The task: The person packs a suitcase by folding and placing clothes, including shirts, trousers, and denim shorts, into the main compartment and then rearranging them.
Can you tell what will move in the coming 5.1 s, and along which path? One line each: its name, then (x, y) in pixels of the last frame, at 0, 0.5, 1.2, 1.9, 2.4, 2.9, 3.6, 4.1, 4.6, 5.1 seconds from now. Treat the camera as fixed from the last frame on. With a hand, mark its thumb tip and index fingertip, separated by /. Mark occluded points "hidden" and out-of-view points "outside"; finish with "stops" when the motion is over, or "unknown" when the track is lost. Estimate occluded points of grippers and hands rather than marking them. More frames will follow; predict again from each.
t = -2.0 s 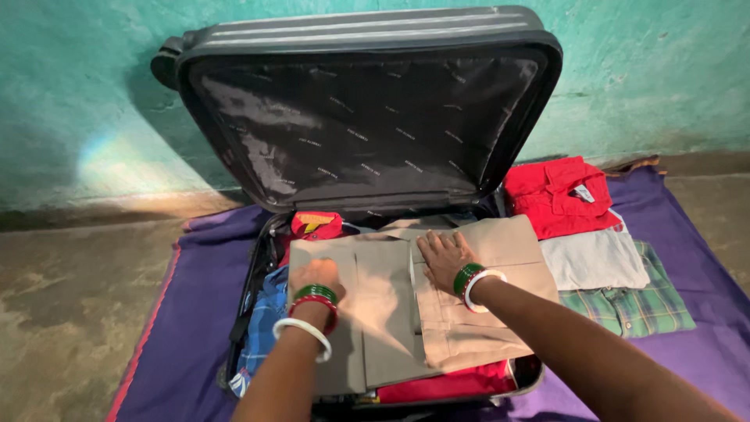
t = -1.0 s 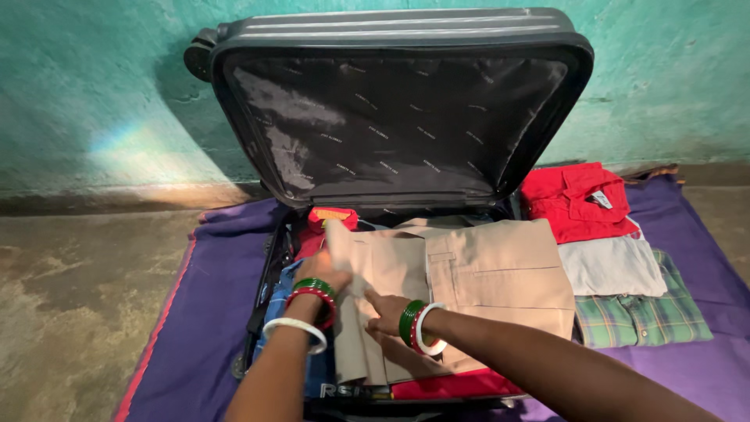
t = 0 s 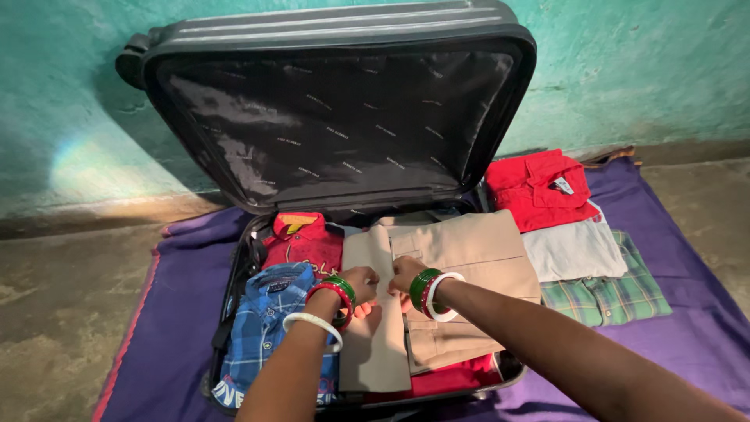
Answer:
beige trousers: (437, 295) (436, 295) (434, 296) (439, 297) (436, 297) (436, 299) (438, 299) (407, 294) (409, 304) (409, 300)
left hand: (372, 294)/(379, 283) (384, 319)/(376, 264) (351, 298)/(333, 280) (367, 309)/(353, 304) (363, 289)/(345, 295) (361, 295)/(346, 292) (375, 296)/(367, 290) (323, 283)/(307, 278) (334, 299)/(319, 283) (333, 304)/(315, 271)
right hand: (388, 287)/(392, 285) (398, 277)/(394, 260) (397, 261)/(397, 233) (396, 264)/(395, 251) (405, 263)/(396, 239) (405, 263)/(395, 241) (406, 264)/(398, 241) (383, 261)/(373, 236) (384, 333)/(360, 281) (378, 296)/(360, 259)

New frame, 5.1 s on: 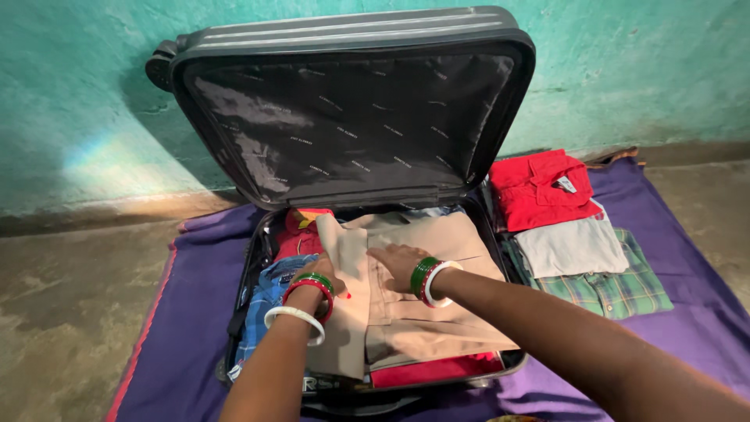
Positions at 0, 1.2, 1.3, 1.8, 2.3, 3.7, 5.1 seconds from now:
beige trousers: (416, 291) (433, 291) (433, 291) (442, 284) (443, 283) (463, 276) (471, 279)
left hand: (342, 293)/(325, 262) (395, 276)/(380, 243) (398, 266)/(389, 245) (438, 269)/(429, 258) (446, 277)/(437, 261) (460, 300)/(447, 248) (469, 286)/(455, 245)
right hand: (386, 286)/(369, 251) (404, 276)/(391, 257) (406, 255)/(395, 245) (410, 236)/(417, 233) (434, 236)/(437, 234) (485, 234)/(497, 229) (459, 250)/(458, 221)

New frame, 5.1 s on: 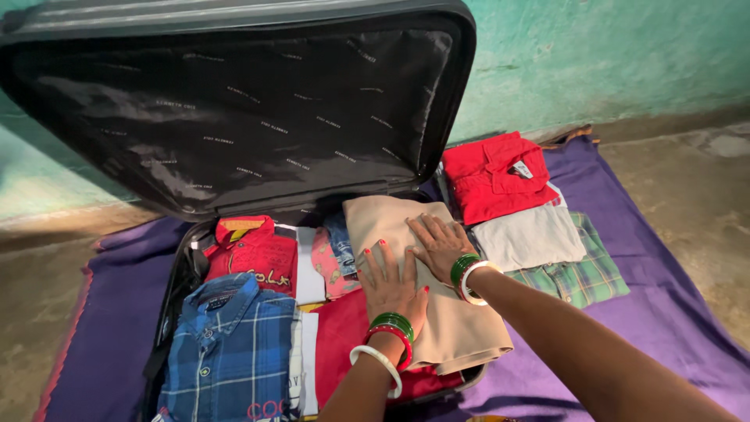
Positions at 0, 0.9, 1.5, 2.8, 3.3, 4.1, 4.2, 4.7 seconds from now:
beige trousers: (427, 281) (424, 280) (409, 259) (437, 275) (441, 276) (438, 275) stops
left hand: (424, 290)/(407, 247) (397, 277)/(394, 271) (376, 265)/(378, 253) (417, 282)/(382, 243) (421, 290)/(385, 246) (426, 287)/(382, 244) stops
right hand: (412, 250)/(410, 217) (438, 236)/(459, 239) (412, 217)/(417, 212) (473, 235)/(478, 239) (464, 254)/(474, 247) (463, 248)/(475, 260) (461, 246)/(473, 255) (453, 247)/(473, 243)

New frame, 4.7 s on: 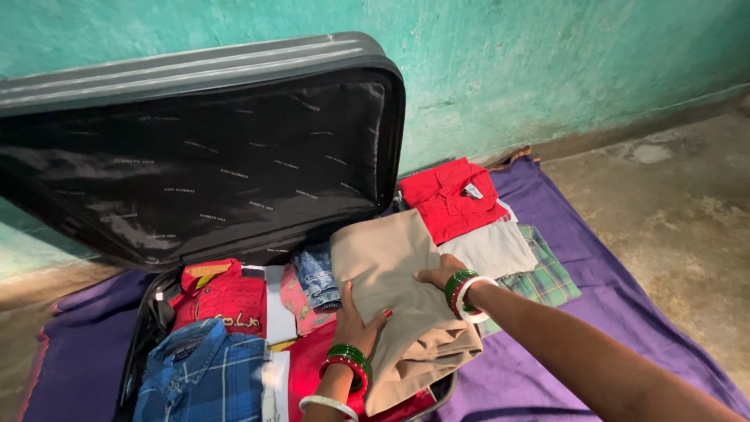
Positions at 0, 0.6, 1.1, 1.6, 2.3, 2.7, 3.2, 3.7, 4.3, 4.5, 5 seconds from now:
beige trousers: (401, 301) (397, 301) (401, 293) (425, 298) (425, 290) (429, 294) (438, 302) (434, 310) (435, 304) (433, 300) (430, 300)
left hand: (388, 315)/(343, 282) (383, 315)/(340, 282) (380, 297)/(346, 274) (411, 314)/(368, 284) (413, 315)/(377, 286) (394, 282)/(379, 245) (396, 279)/(384, 265) (388, 286)/(379, 277) (384, 278)/(382, 272) (378, 278)/(376, 276) (377, 280)/(375, 274)
right hand: (415, 275)/(435, 269) (411, 271)/(433, 268) (416, 261)/(433, 245) (443, 269)/(453, 256) (442, 249)/(447, 230) (423, 254)/(411, 230) (428, 265)/(417, 243) (437, 286)/(433, 254) (482, 288)/(470, 257) (483, 280)/(475, 255) (476, 281)/(476, 262)

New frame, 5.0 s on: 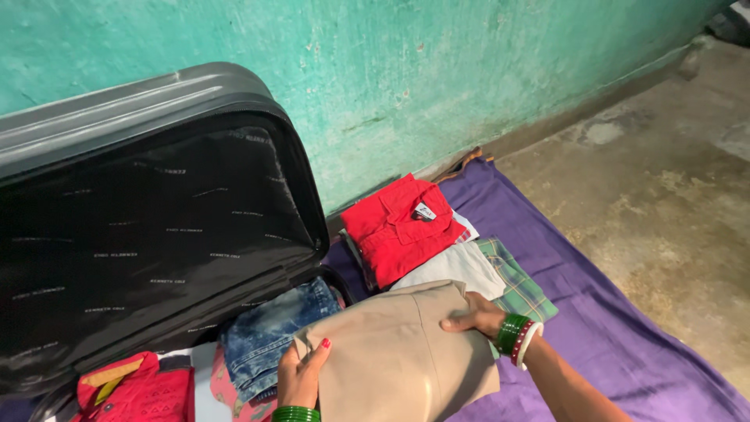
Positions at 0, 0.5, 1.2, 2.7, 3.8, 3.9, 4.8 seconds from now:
beige trousers: (396, 354) (439, 275) (408, 223) (409, 228) (408, 218) (406, 219) (412, 213)
left hand: (328, 343)/(328, 332) (378, 265)/(369, 258) (415, 246)/(396, 201) (408, 251)/(375, 205) (389, 240)/(373, 208) (389, 241)/(373, 209) (273, 389)/(291, 324)
right hand: (444, 322)/(443, 294) (471, 220)/(473, 200) (423, 174)/(426, 161) (400, 198)/(409, 175) (384, 230)/(382, 205) (383, 231)/(380, 205) (393, 250)/(383, 225)

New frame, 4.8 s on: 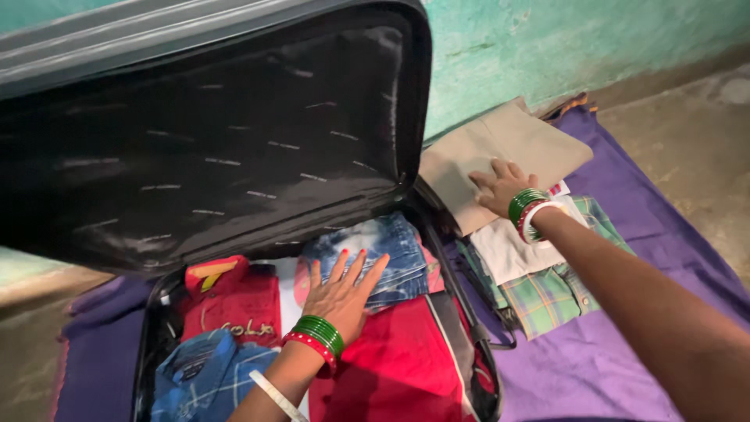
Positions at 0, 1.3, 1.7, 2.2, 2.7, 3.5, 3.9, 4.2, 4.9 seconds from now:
blue plaid shirt: (209, 381) (209, 381) (209, 381) (209, 381) (209, 381) (264, 413) (258, 409) (274, 387) (328, 356)
left hand: (363, 308)/(384, 253) (276, 369)/(235, 289) (273, 353)/(249, 281) (263, 352)/(241, 290) (249, 352)/(229, 303) (203, 392)/(202, 378) (186, 387)/(181, 381) (204, 360)/(196, 347) (277, 289)/(279, 288)
right hand: (480, 201)/(471, 174) (299, 333)/(294, 296) (331, 329)/(328, 303) (323, 299)/(324, 279) (300, 328)/(302, 315) (252, 369)/(270, 334) (255, 380)/(256, 330) (257, 359)/(251, 325) outside/(269, 368)

